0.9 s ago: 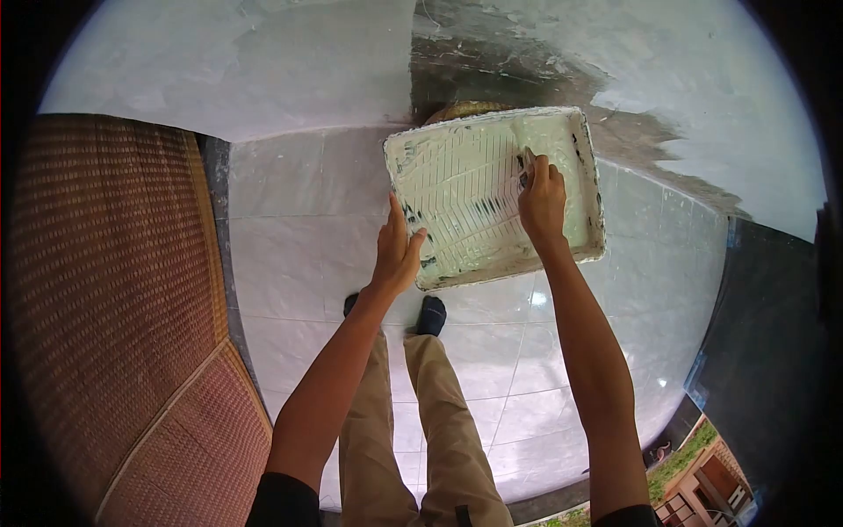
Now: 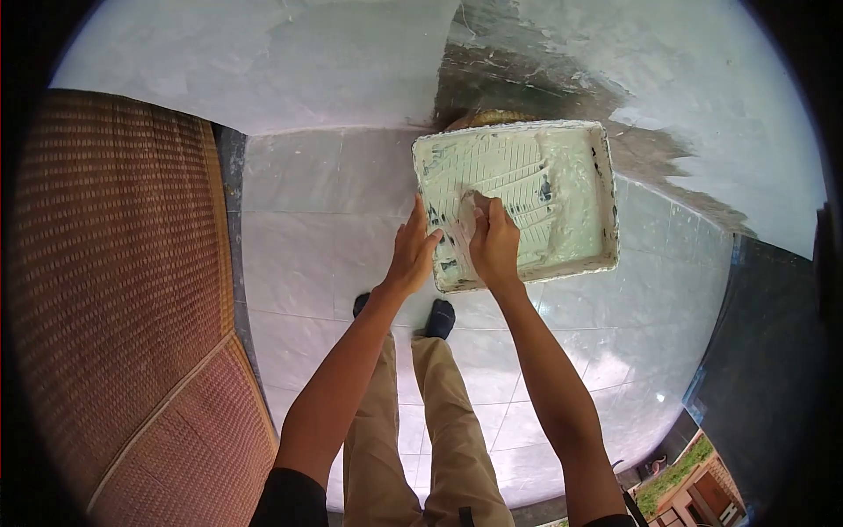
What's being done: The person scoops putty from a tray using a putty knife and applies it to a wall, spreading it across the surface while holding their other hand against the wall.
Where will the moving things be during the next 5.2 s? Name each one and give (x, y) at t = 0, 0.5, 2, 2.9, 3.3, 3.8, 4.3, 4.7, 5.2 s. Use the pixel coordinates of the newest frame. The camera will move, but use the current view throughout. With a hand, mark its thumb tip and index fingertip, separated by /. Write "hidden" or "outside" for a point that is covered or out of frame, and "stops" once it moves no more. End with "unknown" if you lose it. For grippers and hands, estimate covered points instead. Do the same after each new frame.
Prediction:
reddish putty knife: (472, 211) (456, 226) hidden hidden hidden hidden hidden hidden hidden
right hand: (479, 214)/(481, 206) (463, 220)/(469, 214) unknown

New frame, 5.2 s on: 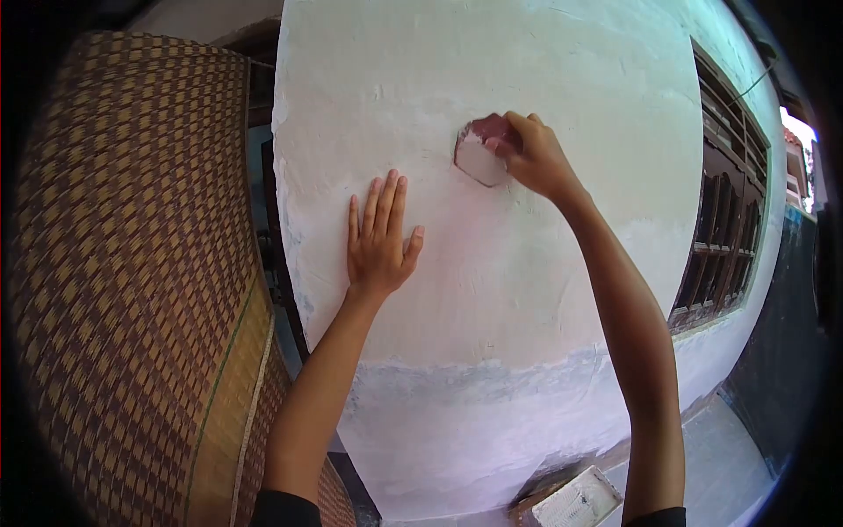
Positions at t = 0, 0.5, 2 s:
reddish putty knife: (486, 149) (514, 121) (528, 159)
right hand: (497, 136)/(505, 127) (512, 120)/(520, 117) (539, 154)/(546, 154)

